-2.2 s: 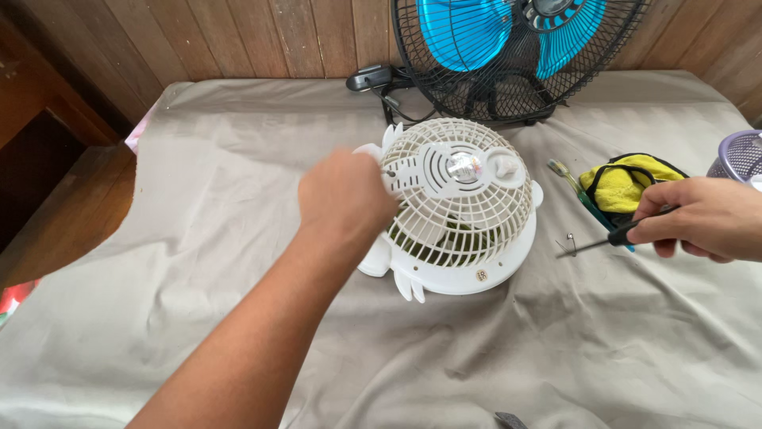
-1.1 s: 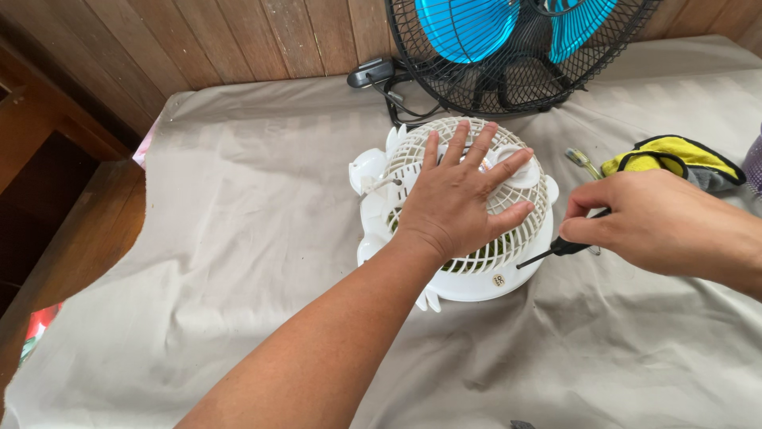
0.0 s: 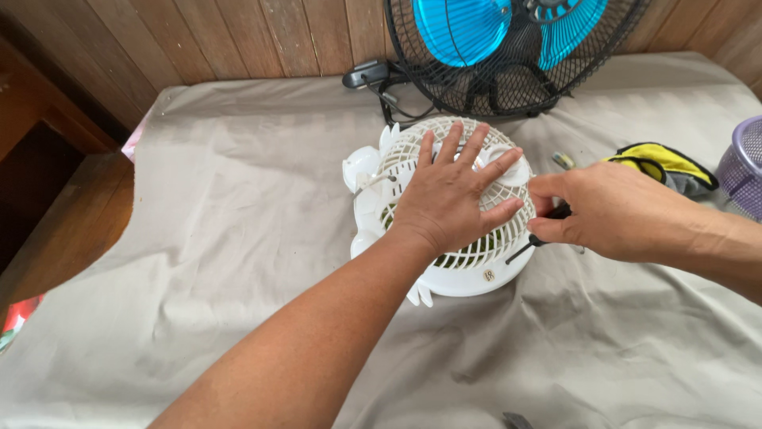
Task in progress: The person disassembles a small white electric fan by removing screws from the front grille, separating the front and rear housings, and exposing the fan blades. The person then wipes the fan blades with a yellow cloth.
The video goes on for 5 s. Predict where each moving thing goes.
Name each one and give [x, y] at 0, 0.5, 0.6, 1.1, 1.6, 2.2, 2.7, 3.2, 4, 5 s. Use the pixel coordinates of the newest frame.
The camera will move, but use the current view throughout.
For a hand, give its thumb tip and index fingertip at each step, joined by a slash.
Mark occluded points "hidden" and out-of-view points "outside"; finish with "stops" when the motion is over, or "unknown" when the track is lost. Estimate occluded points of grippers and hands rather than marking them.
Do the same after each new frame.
black-handled screwdriver: [539, 236] [538, 237] [526, 250] [548, 221] [542, 221] [543, 230] [546, 231] [544, 234] [539, 232] [534, 229]
left hand: [521, 207]/[518, 151] [519, 214]/[516, 165] [518, 222]/[523, 176] [560, 257]/[552, 218] [560, 255]/[550, 218] [545, 264]/[542, 227] [542, 260]/[545, 225] [538, 268]/[538, 234] [533, 265]/[543, 230] [534, 270]/[542, 237]
right hand: [539, 233]/[561, 222] [528, 245]/[495, 194] [519, 234]/[496, 180] [539, 208]/[581, 185] [550, 208]/[576, 202] [573, 219]/[585, 211] [564, 212]/[576, 182] [559, 240]/[532, 218] [557, 229]/[575, 215] [547, 231]/[520, 202]

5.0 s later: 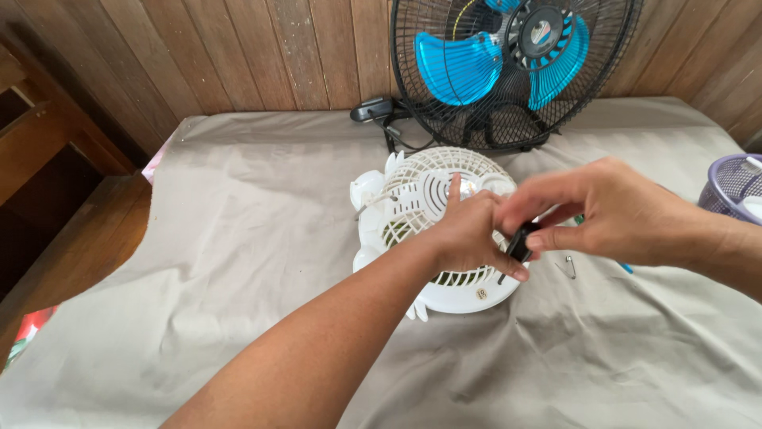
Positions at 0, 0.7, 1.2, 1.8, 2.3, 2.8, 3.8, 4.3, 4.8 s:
small white electric fan: [443, 230] [443, 230] [443, 230] [443, 230] [443, 230] [443, 230] [439, 237] [454, 222] [464, 220]
black-handled screwdriver: [519, 245] [534, 253] [532, 257] [527, 256] [527, 249] [520, 252] [545, 281] [625, 239] [621, 274]
left hand: [522, 285]/[529, 255] [526, 275]/[527, 245] [520, 274]/[525, 242] [516, 284]/[524, 251] [516, 279]/[526, 250] [517, 280]/[527, 236] [506, 280]/[534, 229] [511, 274]/[481, 159] [507, 238]/[463, 151]
right hand: [528, 246]/[505, 220] [534, 233]/[549, 213] [536, 256]/[522, 247] [543, 242]/[515, 232] [542, 241]/[534, 225] [529, 244]/[528, 223] [528, 287]/[521, 264] [601, 235]/[608, 227] [545, 221]/[515, 226]

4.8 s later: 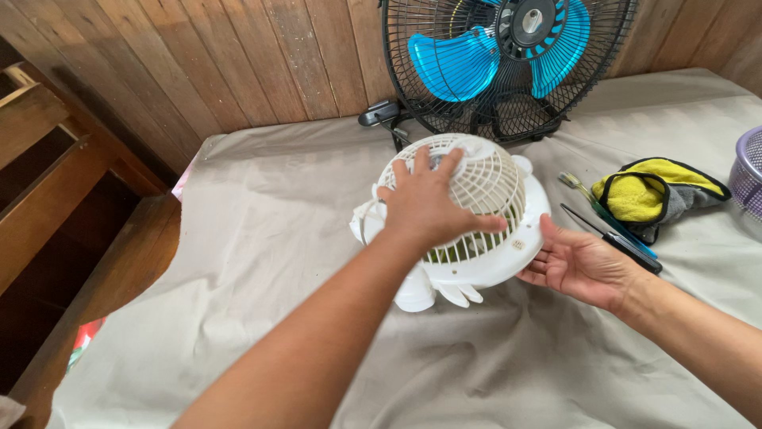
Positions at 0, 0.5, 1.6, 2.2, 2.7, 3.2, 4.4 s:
small white electric fan: [455, 218] [446, 186] [388, 215] [410, 206] [424, 162] [442, 167] [441, 231]
left hand: [501, 234]/[455, 151] [389, 144]/[401, 147] [333, 214]/[331, 219] [320, 187]/[315, 186] [292, 82]/[310, 96] [349, 66]/[358, 78] [348, 211]/[347, 223]
right hand: [544, 214]/[516, 221] [521, 99]/[496, 117] [475, 214]/[471, 229] [496, 200]/[492, 212] [500, 214]/[499, 191] [516, 232]/[518, 229] [521, 257]/[519, 273]

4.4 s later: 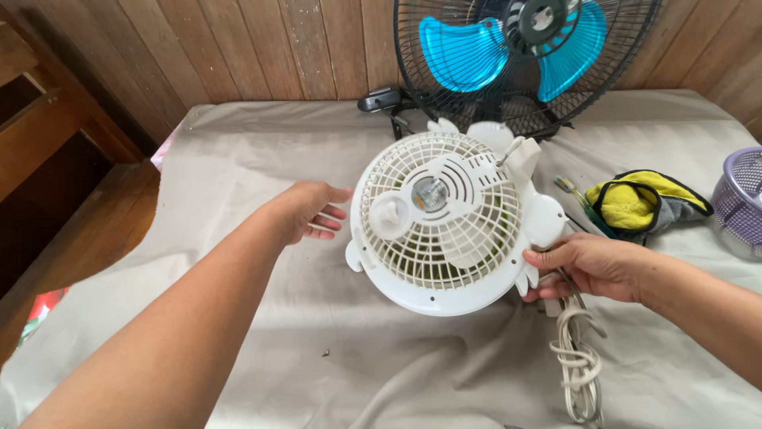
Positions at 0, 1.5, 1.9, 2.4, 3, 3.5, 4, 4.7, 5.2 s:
small white electric fan: [450, 217] [459, 213] [458, 198] [465, 209] [466, 209] [466, 206] [465, 204] [468, 210] [457, 211]
black-handled screwdriver: [586, 231] [586, 231] [586, 231] [586, 231] [586, 231] [586, 231] [586, 231] [586, 231] [604, 241]
left hand: [351, 191]/[347, 203] [387, 237]/[368, 210] [522, 267]/[539, 185] [533, 239]/[487, 143] [517, 244]/[499, 150] [515, 240]/[498, 151] [516, 238]/[500, 148] [509, 257]/[501, 155] [515, 248]/[488, 159]
right hand: [524, 251]/[519, 266] [527, 274]/[553, 267] [537, 244]/[551, 236] [543, 254]/[556, 245] [539, 261]/[556, 255] [540, 259]/[554, 253] [539, 259]/[553, 252] [546, 265]/[558, 254] [603, 258]/[617, 236]

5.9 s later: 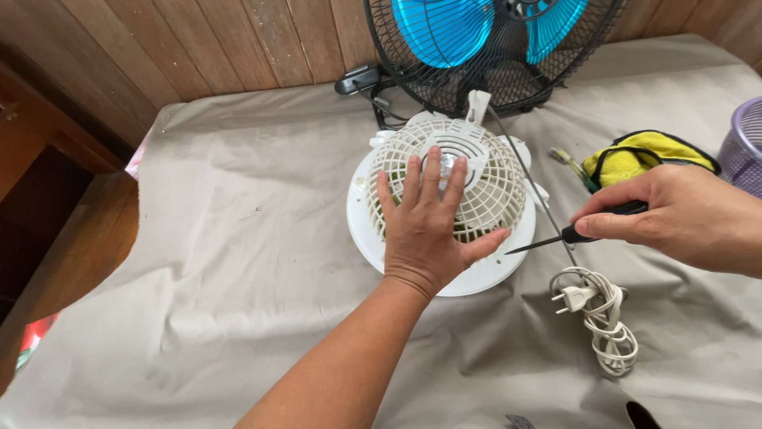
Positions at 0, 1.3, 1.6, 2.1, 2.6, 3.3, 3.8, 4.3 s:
black-handled screwdriver: [576, 232] [544, 210] [538, 217] [526, 224] [516, 233] [527, 218] [521, 222] [520, 232]
left hand: [505, 237]/[459, 161] [506, 235]/[463, 160] [508, 235]/[464, 159] [508, 237]/[464, 161] [493, 245]/[463, 160] [528, 238]/[534, 187] [524, 250]/[529, 217] [526, 258]/[542, 236]
right hand: [581, 230]/[581, 230] [543, 189]/[567, 202] [538, 208]/[564, 215] [513, 219]/[566, 209] [517, 248]/[520, 211] [519, 212]/[552, 193] [530, 230]/[514, 202] [540, 228]/[544, 212]

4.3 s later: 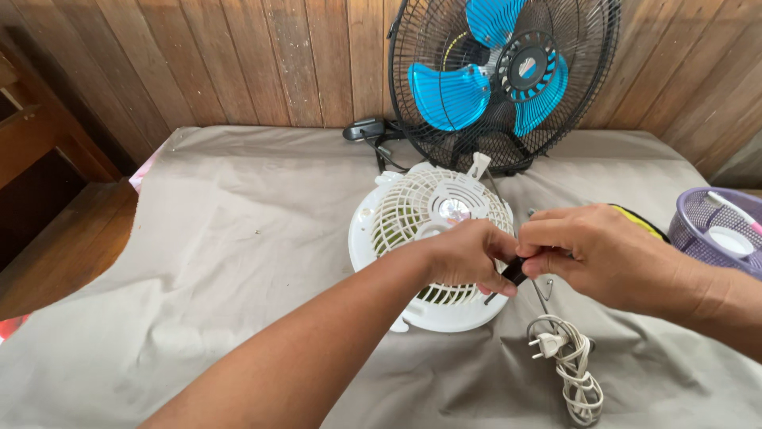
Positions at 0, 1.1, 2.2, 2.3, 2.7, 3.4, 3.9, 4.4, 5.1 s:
left hand: [516, 298]/[530, 279] [516, 298]/[530, 270] [512, 300]/[531, 273] [510, 300]/[531, 283] [511, 293]/[526, 269] [508, 285]/[526, 270] [505, 287]/[524, 271] [506, 291]/[528, 272] [504, 286]/[520, 268]
right hand: [530, 270]/[534, 256] [533, 268]/[552, 250] [533, 268]/[523, 255] [540, 268]/[516, 251] [526, 263]/[519, 244] [533, 272]/[511, 257] [526, 264]/[513, 253] [525, 263]/[521, 247] [525, 256]/[526, 242]

